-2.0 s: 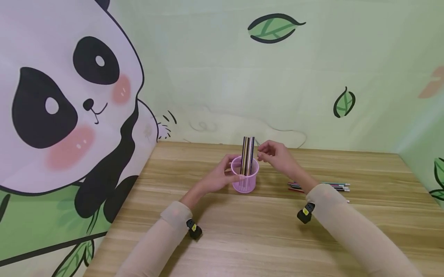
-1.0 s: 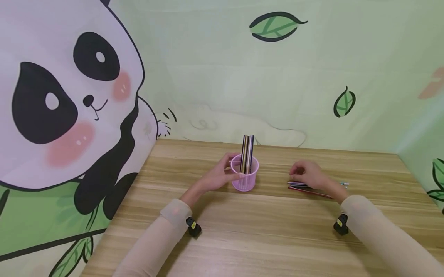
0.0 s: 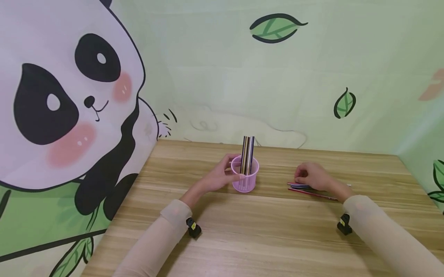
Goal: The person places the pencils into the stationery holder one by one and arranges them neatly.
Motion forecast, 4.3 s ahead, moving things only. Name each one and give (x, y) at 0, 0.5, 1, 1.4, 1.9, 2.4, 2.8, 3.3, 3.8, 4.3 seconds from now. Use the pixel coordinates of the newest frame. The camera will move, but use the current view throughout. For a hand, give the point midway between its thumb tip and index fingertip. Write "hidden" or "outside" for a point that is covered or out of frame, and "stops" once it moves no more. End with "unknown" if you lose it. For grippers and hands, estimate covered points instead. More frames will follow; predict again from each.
teal pencil: (314, 182) (313, 182) (309, 167) (297, 161) (274, 145) (253, 147) (247, 159) (246, 160) (243, 159) (241, 157)
right hand: (287, 177) (290, 175) (290, 156) (284, 143) (274, 129) (256, 131) (246, 143) (245, 143) (241, 145) (243, 153)

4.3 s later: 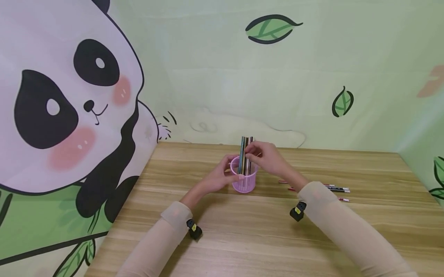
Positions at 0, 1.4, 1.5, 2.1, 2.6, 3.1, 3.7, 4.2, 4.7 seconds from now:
pinkish-red striped pencil: (284, 182) (306, 184) (306, 184) (301, 180) (301, 167) (280, 147) (260, 147) (253, 158) (250, 159)
right hand: (242, 154) (274, 179) (274, 179) (273, 172) (277, 151) (275, 130) (262, 128) (252, 140) (248, 141)

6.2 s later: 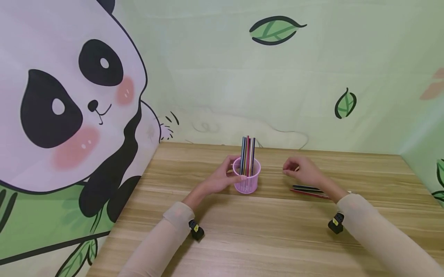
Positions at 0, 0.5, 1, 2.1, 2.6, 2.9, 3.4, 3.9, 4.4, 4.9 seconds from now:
black pencil: (312, 188) (312, 188) (309, 188) (309, 176) (291, 160) (279, 149) (264, 144) (249, 156) stops
right hand: (276, 169) (286, 181) (286, 181) (285, 166) (276, 144) (273, 131) (263, 126) (248, 140) (246, 143) (244, 149)

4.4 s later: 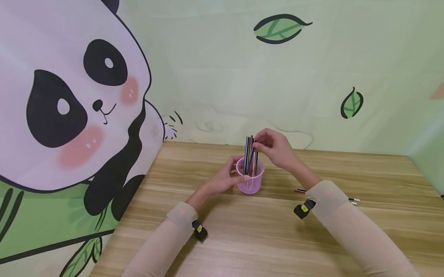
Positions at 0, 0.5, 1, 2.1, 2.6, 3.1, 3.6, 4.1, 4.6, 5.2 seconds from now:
dark striped pencil: (302, 190) (302, 190) (302, 190) (302, 190) (315, 194) (316, 194) (314, 188) (303, 170) (278, 149) (264, 142)
right hand: (249, 143) (248, 149) (265, 156) (293, 185) (294, 185) (294, 187) (291, 178) (284, 153) (273, 131) (264, 125)

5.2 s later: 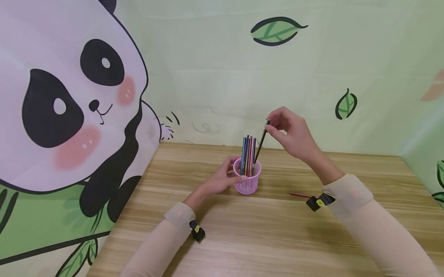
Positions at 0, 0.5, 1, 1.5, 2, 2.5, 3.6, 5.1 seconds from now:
dark striped pencil: (262, 142) (253, 158) stops
red striped pencil: (302, 195) (302, 195) (302, 195) (302, 195) (302, 195) (302, 195) (303, 195) (249, 154)
right hand: (261, 126) (252, 140) (248, 150) (252, 155) (254, 160) (278, 181) (285, 186) (257, 136)

